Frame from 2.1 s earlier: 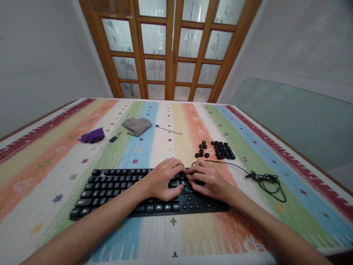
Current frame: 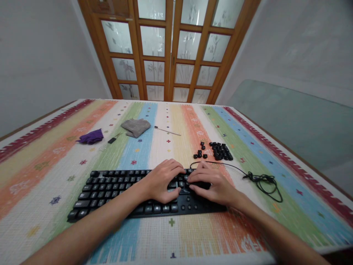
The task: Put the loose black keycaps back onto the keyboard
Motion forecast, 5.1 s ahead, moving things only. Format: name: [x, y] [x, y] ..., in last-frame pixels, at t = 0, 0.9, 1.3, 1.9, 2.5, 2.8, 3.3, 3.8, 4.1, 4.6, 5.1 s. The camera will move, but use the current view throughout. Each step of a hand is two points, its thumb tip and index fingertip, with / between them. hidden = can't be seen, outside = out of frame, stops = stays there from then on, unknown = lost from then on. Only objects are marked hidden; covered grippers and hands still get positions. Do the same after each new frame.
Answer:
right hand: [192, 186]/[187, 185] [189, 189]/[188, 194] [190, 188]/[184, 191] [191, 187]/[190, 192] [190, 187]/[186, 189] [189, 188]/[185, 190] [189, 188]/[188, 191] [188, 189]/[188, 190] [197, 173]/[191, 171] [206, 145]/[203, 146] [203, 142]/[201, 144]

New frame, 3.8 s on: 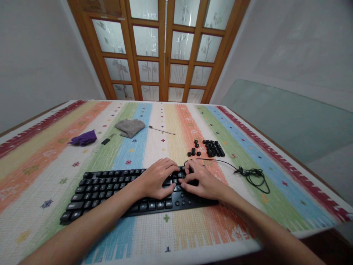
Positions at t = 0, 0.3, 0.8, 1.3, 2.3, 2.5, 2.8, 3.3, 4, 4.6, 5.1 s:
black keycap: [196, 141] [196, 141] [196, 141] [195, 141] [185, 174] [186, 173] [186, 174] hidden hidden hidden hidden
black keycap: [197, 145] [197, 145] [197, 145] [197, 145] [197, 145] [197, 145] [197, 145] [197, 145] [197, 145] [189, 175] [187, 180]
right hand: [182, 186]/[183, 187] [190, 170]/[185, 169] [200, 143]/[197, 144] [197, 141]/[195, 143] [189, 179]/[186, 176] [189, 177]/[186, 175] [189, 176]/[185, 174] [187, 176]/[187, 180] [198, 146]/[196, 146] [192, 177]/[190, 174] [190, 183]/[188, 182]

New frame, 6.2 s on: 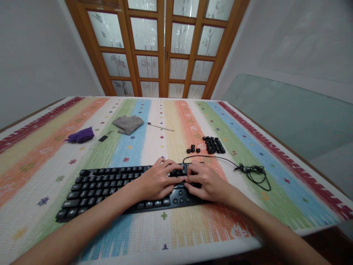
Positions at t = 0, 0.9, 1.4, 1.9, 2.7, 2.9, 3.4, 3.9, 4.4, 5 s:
black keycap: [198, 150] [197, 150] [189, 199] stops
black keycap: [192, 150] [192, 150] [192, 150] [192, 150] [192, 150] [192, 150] [193, 150] [188, 174] [183, 201] hidden
left hand: [175, 184]/[186, 181] [176, 181]/[184, 171] [176, 199]/[185, 193] [180, 210]/[191, 204] [179, 211]/[189, 199] [174, 202]/[184, 191] [171, 198]/[180, 187] [171, 200]/[182, 190] [174, 210]/[184, 205] [178, 212]/[179, 208]
right hand: [186, 182]/[186, 186] [199, 151]/[197, 152] [192, 199]/[190, 195] [192, 204]/[191, 204] [197, 173]/[196, 175] [197, 153]/[195, 153] [194, 151]/[193, 153] [191, 174]/[190, 171] [186, 202]/[183, 201] [184, 202]/[184, 205]

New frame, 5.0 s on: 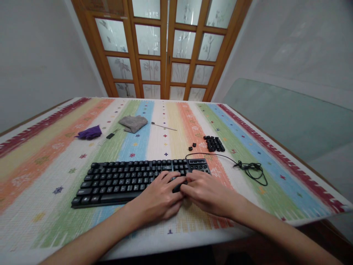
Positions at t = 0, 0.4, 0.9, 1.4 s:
black keycap: [194, 145] [194, 145] [193, 144] [187, 175]
left hand: [181, 201]/[182, 198] [181, 201]/[185, 196] [180, 198]/[185, 193] [176, 188]/[184, 181]
right hand: [187, 193]/[186, 196] [196, 153]/[194, 155] [195, 145]/[193, 146] [193, 178]/[188, 172]

